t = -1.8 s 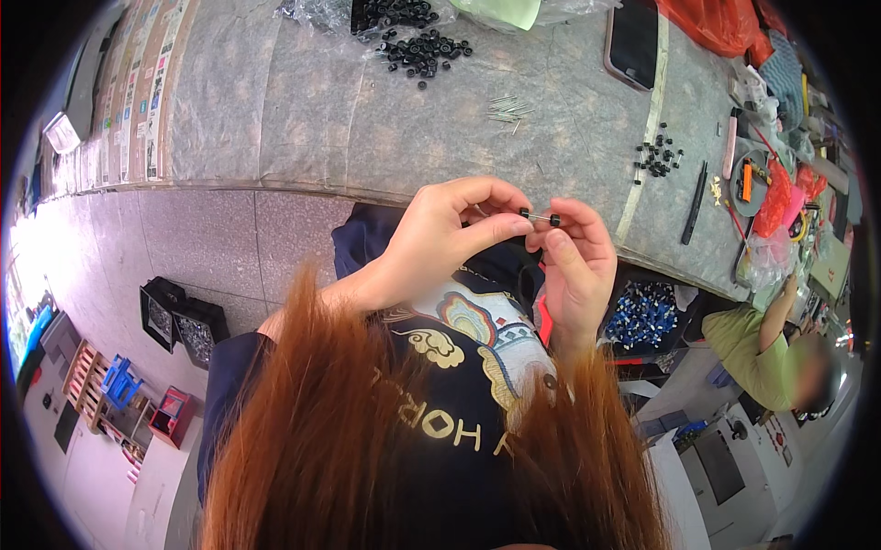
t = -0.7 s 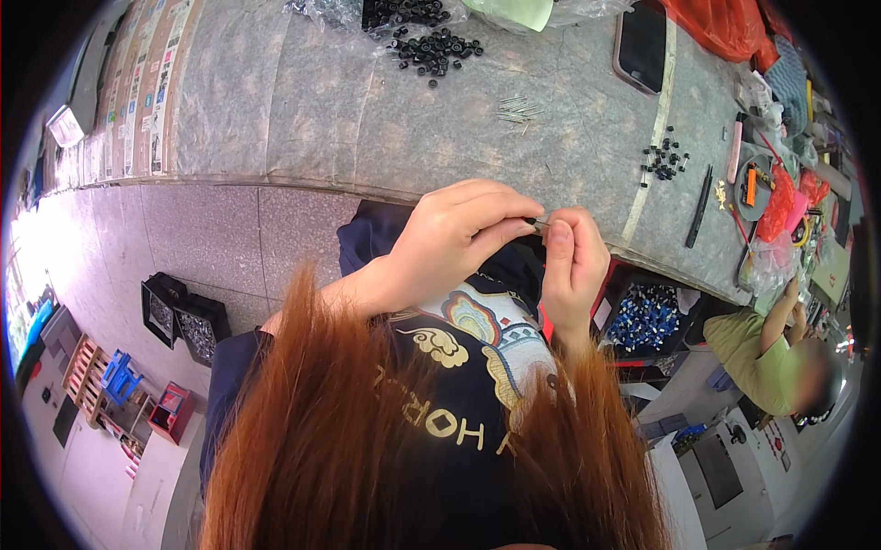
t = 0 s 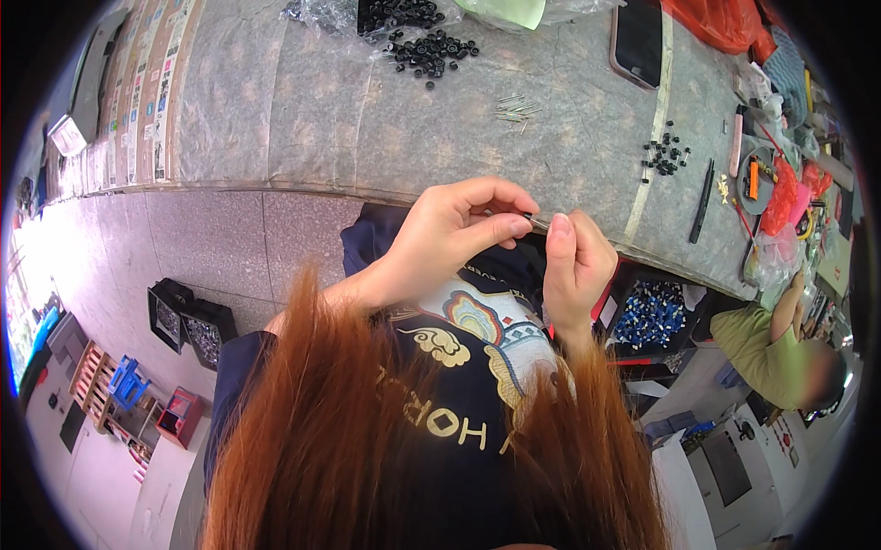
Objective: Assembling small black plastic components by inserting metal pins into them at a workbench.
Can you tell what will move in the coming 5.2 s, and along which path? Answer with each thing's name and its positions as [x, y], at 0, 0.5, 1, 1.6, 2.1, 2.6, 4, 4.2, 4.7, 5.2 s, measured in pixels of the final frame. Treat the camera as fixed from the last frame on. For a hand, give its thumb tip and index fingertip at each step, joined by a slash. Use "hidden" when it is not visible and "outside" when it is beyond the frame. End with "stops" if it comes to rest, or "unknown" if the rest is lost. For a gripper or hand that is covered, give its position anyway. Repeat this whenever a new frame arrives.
metal pin with two black plastic ends: [538, 221] [535, 221] [536, 224] [539, 203] [555, 195] [543, 174] [553, 214] [554, 182] [664, 203] [664, 203]
left hand: [520, 223]/[528, 210] [514, 224]/[522, 206] [514, 236]/[521, 217] [525, 214]/[532, 190] [540, 183]/[541, 176] [530, 154]/[536, 173] [540, 196]/[533, 200] [492, 166]/[498, 144] [492, 153]/[497, 147] [680, 267]/[688, 270]
right hand: [552, 217]/[555, 240] [540, 219]/[541, 215] [545, 214]/[553, 248] [554, 194]/[541, 214] [567, 170]/[549, 196] [558, 170]/[563, 151] [552, 200]/[548, 192] [542, 184]/[541, 177] [615, 180]/[633, 181] [553, 287]/[559, 286]

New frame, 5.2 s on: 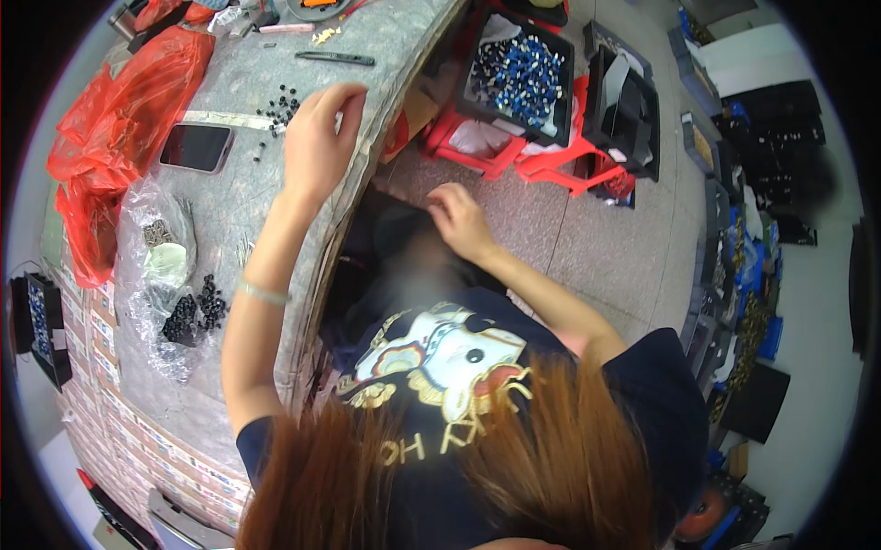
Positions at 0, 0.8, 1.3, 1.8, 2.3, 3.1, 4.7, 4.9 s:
crumpled white plastic bag: hidden [570, 122] [554, 121] [566, 140] [572, 141] hidden hidden hidden
left hand: [356, 98]/[359, 88] [383, 139]/[388, 133] [358, 157]/[364, 151] [366, 158]/[371, 153] [541, 156]/[499, 101] unknown
right hand: [435, 207]/[436, 199] [560, 169]/[562, 167] [531, 131]/[534, 128] [557, 168]/[553, 164] [559, 208]/[560, 193] [443, 218]/[434, 219] [361, 243]/[359, 244] [342, 231]/[344, 233]

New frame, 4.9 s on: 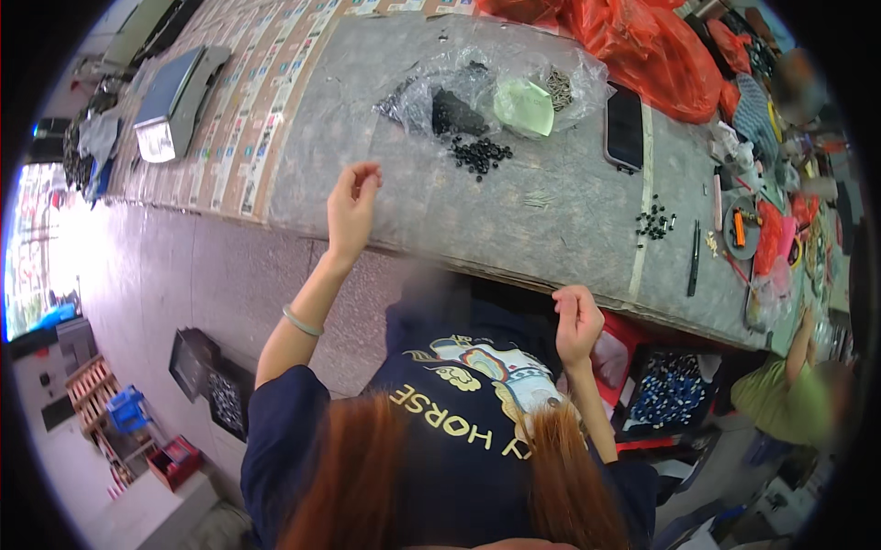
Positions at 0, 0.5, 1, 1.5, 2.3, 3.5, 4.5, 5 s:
small black plastic wheel: hidden hidden hidden [474, 187] [484, 226] [507, 224] [512, 239] [517, 236]
left hand: [371, 173]/[376, 164] [393, 200]/[397, 194] [477, 182]/[477, 175] [476, 192]/[476, 186] [473, 219]/[490, 219] [493, 220]/[515, 218] [506, 243]/[514, 234] [510, 244]/[511, 228]
right hand: [563, 292]/[560, 293] [575, 241]/[578, 234] [581, 242]/[584, 236] [562, 200]/[561, 193] [568, 196]/[565, 189] [537, 230]/[536, 223] [531, 240]/[525, 229] [526, 237]/[526, 231]

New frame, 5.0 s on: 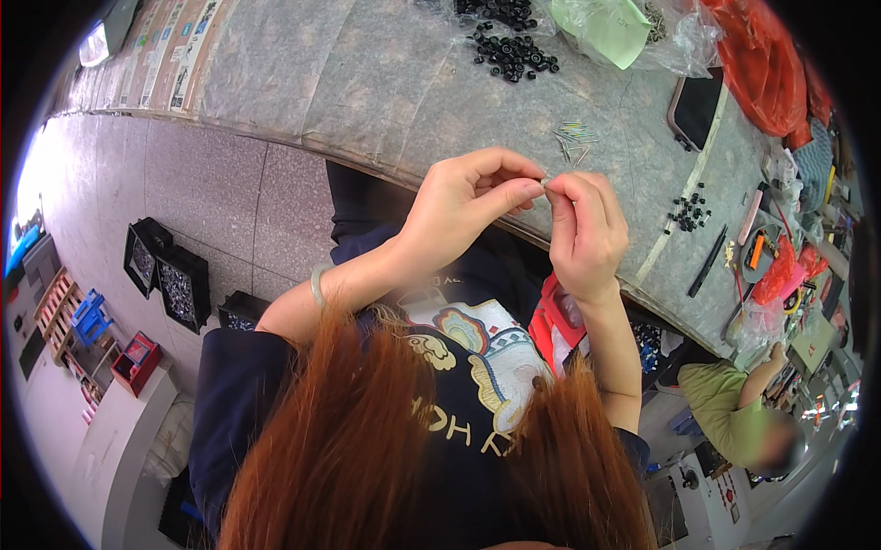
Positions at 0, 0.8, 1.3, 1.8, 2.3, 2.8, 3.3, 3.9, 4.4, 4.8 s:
small black plastic wheel: [541, 183] [531, 180] [524, 163] [519, 171] [520, 176] [522, 185] [526, 175] [526, 169] [497, 138] [489, 116]
thin metal pin: [546, 183] [538, 180] [541, 181] [534, 182] [531, 181] [528, 194] [536, 180] [533, 170] [507, 137] [494, 112]
left hand: [530, 192]/[535, 169] [520, 175]/[527, 161] [515, 162]/[517, 142] [507, 173]/[520, 155] [502, 174]/[531, 166] [507, 183]/[530, 177] [510, 172]/[534, 169] [514, 168]/[537, 158] [485, 132]/[500, 130] [476, 116]/[489, 113]
right hand: [553, 188]/[558, 183] [547, 183]/[552, 178] [549, 186]/[544, 178] [550, 187]/[545, 177] [543, 185]/[548, 182] [540, 187]/[545, 185] [546, 189]/[547, 173] [544, 173]/[548, 172] [568, 77]/[580, 66] [565, 77]/[570, 68]

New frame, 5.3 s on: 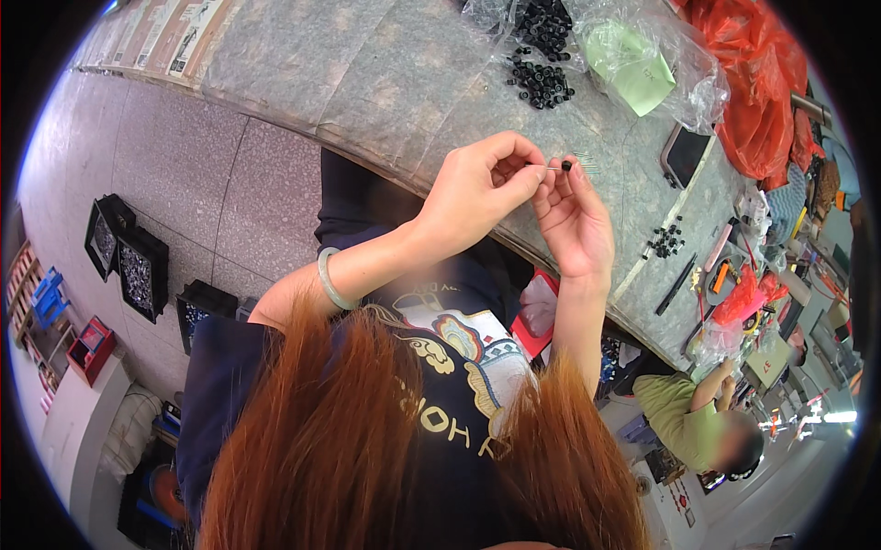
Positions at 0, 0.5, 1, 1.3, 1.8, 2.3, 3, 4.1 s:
small black plastic wheel: [521, 159] [528, 181] [533, 183] [536, 184] [544, 213] [548, 212] [546, 208] hidden
thin metal pin: [553, 168] [544, 180] [545, 179] [547, 179] [545, 199] [548, 200] [545, 195] hidden
small black plastic wheel: [566, 165] [557, 177] [555, 177] [558, 174] [546, 186] [547, 186] [545, 183] hidden
left hand: [537, 171]/[538, 165] [541, 188]/[539, 177] [536, 184]/[538, 174] [543, 191]/[545, 175] [545, 219]/[554, 177] [548, 219]/[549, 186] [535, 210]/[534, 193] [537, 210]/[551, 177]
right hand: [581, 168]/[569, 161] [570, 181]/[561, 174] [558, 187]/[561, 173] [569, 182]/[568, 170] [560, 186]/[560, 170] [605, 183]/[548, 161] [598, 180]/[543, 173] [555, 198]/[560, 187]

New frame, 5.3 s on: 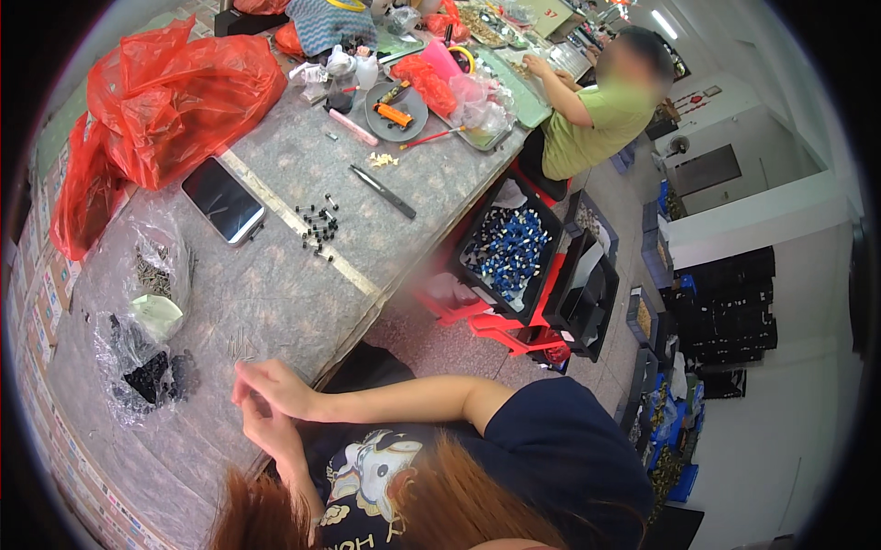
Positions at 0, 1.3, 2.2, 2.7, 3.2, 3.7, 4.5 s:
left hand: [274, 387]/[255, 379] [277, 388]/[257, 381] [290, 385]/[277, 385] [293, 385]/[278, 385] [292, 385]/[277, 385] [293, 387]/[279, 387] [292, 380]/[279, 383]
right hand: [241, 363]/[244, 396] [243, 371]/[254, 401] [260, 366]/[263, 395] [262, 365]/[263, 393] [258, 364]/[261, 393] [263, 364]/[267, 395] [258, 350]/[258, 380]

